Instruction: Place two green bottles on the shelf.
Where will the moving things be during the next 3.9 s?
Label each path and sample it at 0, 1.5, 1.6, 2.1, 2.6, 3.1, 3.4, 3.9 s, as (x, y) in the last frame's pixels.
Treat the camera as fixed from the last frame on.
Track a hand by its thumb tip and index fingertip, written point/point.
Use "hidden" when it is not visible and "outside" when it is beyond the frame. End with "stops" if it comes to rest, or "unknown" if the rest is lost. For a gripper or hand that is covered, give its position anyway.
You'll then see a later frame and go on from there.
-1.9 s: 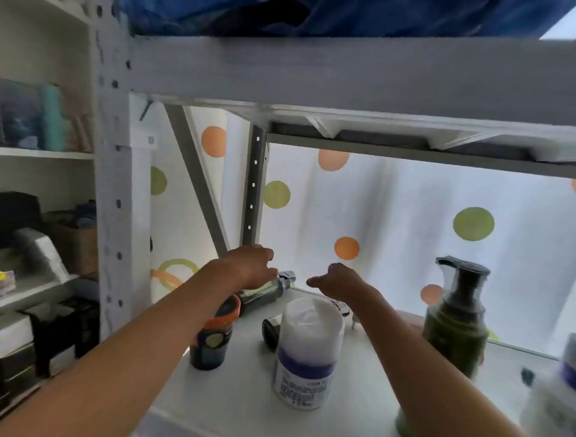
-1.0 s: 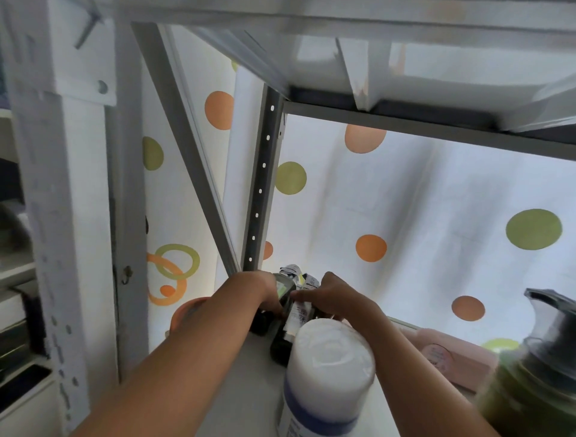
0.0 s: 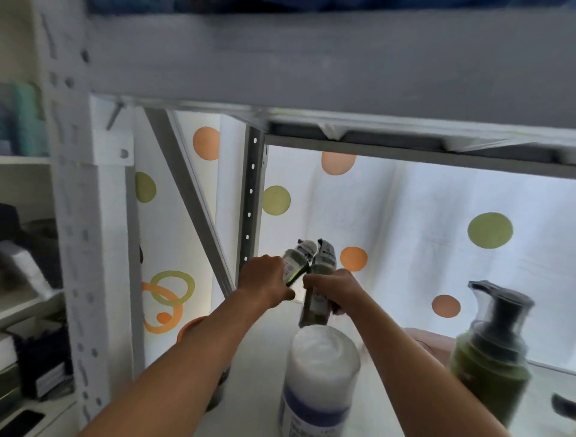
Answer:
dark green pump bottle with green-striped label: (288, 268) outside outside hidden outside outside outside outside
left hand: (294, 293)/(278, 269) outside unknown
right hand: (302, 286)/(314, 290) outside unknown

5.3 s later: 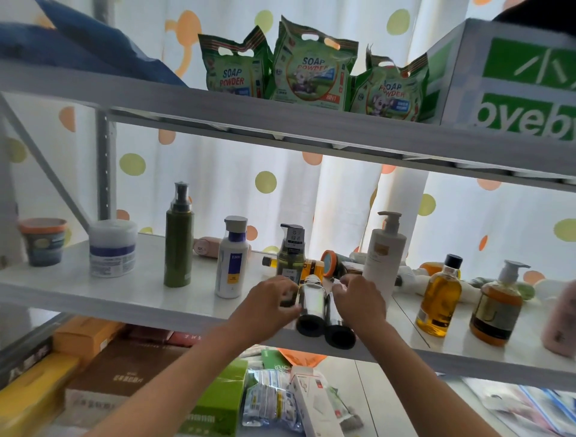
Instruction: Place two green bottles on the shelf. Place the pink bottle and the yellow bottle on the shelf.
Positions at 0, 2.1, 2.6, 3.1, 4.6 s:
dark green pump bottle with green-striped label: (311, 306) (309, 294) stops
pink pump bottle: (210, 248) hidden hidden (240, 217) (300, 237)
yellow bottle with black cap: (308, 269) hidden hidden (306, 247) (412, 294)

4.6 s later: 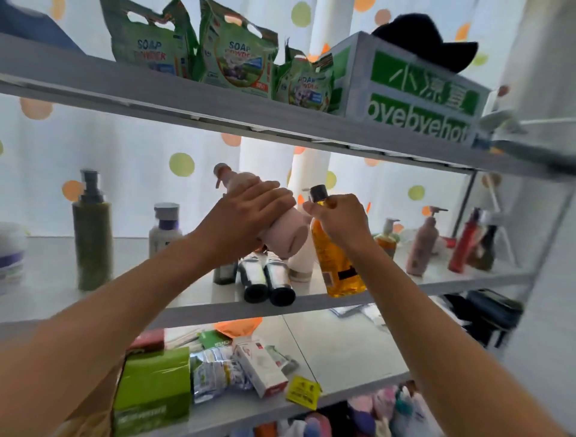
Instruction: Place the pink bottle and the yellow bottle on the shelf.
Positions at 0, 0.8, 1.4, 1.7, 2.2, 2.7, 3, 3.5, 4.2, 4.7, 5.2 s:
pink pump bottle: (268, 214) (405, 227) (401, 217) (402, 221) (415, 230) (473, 269) (500, 287) (493, 276) (468, 268) (478, 264) (477, 260)
yellow bottle with black cap: (336, 250) (385, 258) (368, 261) (362, 270) (363, 274) (355, 263) stops
left hand: (270, 229)/(291, 201) (375, 244)/(396, 215) (370, 237)/(394, 209) (373, 239)/(397, 212) (394, 248)/(413, 219) (468, 286)/(484, 263) (496, 307)/(518, 284) (472, 284)/(485, 276) (444, 273)/(450, 263) (448, 270)/(456, 260) (397, 244)/(411, 230)
right hand: (305, 203)/(315, 216) (399, 223)/(398, 232) (387, 243)/(389, 242) (379, 272)/(381, 270) (380, 269)/(380, 268) (473, 286)/(472, 281) (517, 285)/(526, 273) (508, 275)/(507, 263) (483, 266)/(480, 257) (467, 258)/(464, 248) (419, 234)/(411, 226)

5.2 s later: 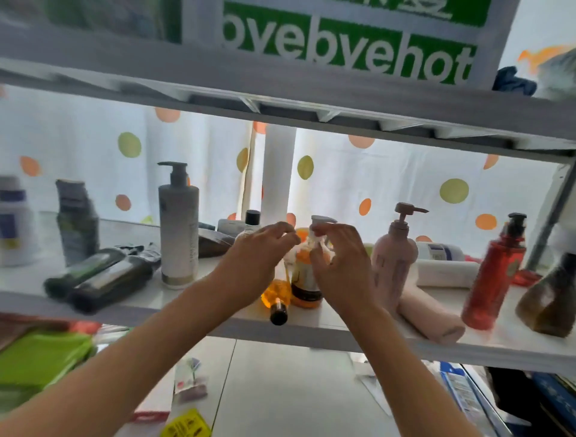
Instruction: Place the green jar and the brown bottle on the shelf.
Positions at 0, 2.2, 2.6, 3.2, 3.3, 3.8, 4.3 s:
green jar with orange lid: hidden hidden hidden (206, 219) (206, 198) (164, 139) (103, 141)
brown bottle with white foam-wrapped top: (212, 242) (222, 245) (224, 248) (225, 237) (225, 219) (243, 159) (214, 145)
right hand: (317, 244)/(310, 229) (218, 238)/(222, 233) (218, 249)/(216, 241) (221, 238)/(210, 227) (223, 223)/(214, 212) (237, 168)/(239, 160) (201, 151)/(221, 143)

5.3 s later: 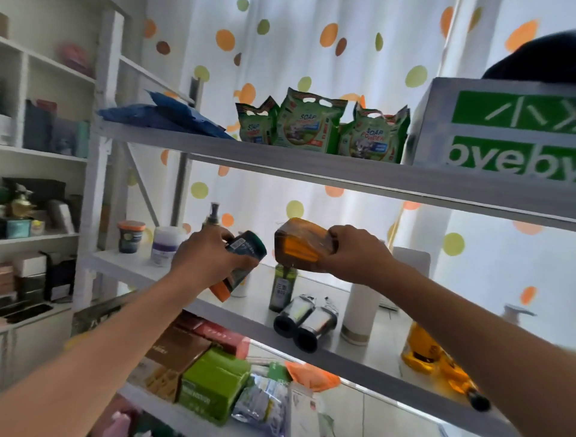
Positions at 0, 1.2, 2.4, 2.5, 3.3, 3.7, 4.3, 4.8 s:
green jar with orange lid: (237, 264) outside outside outside outside outside (78, 280) (103, 242)
brown bottle with white foam-wrapped top: (320, 248) outside outside outside hidden hidden hidden hidden
left hand: (260, 257)/(241, 244) outside outside outside outside outside/(168, 413) (103, 279)/(80, 265) (123, 244)/(110, 236)
right hand: (308, 261)/(326, 252) outside outside outside outside/(481, 435) (242, 428)/(241, 399) (136, 291)/(141, 278) (140, 274)/(150, 262)

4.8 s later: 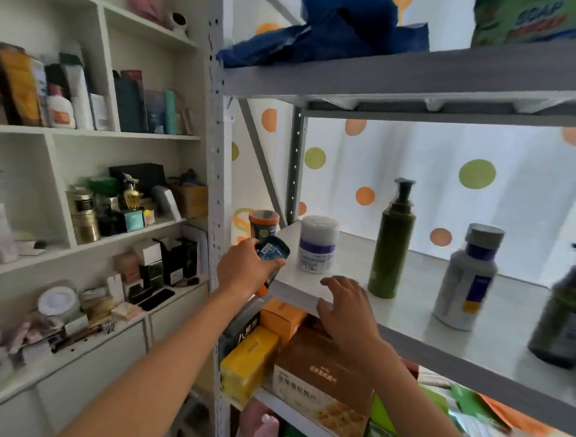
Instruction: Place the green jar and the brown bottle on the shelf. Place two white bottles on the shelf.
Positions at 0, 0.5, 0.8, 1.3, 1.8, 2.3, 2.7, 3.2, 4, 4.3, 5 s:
green jar with orange lid: (269, 259) (278, 248) (282, 244) (275, 243) (273, 248) hidden hidden hidden hidden hidden hidden
left hand: (288, 256)/(263, 243) (287, 237)/(273, 236) (294, 255)/(275, 227) (290, 267)/(283, 241) (321, 305)/(327, 284) outside unknown
right hand: (316, 298)/(320, 276) (314, 286)/(319, 291) (313, 285)/(320, 289) (314, 286)/(321, 286) (344, 315)/(353, 299) outside unknown

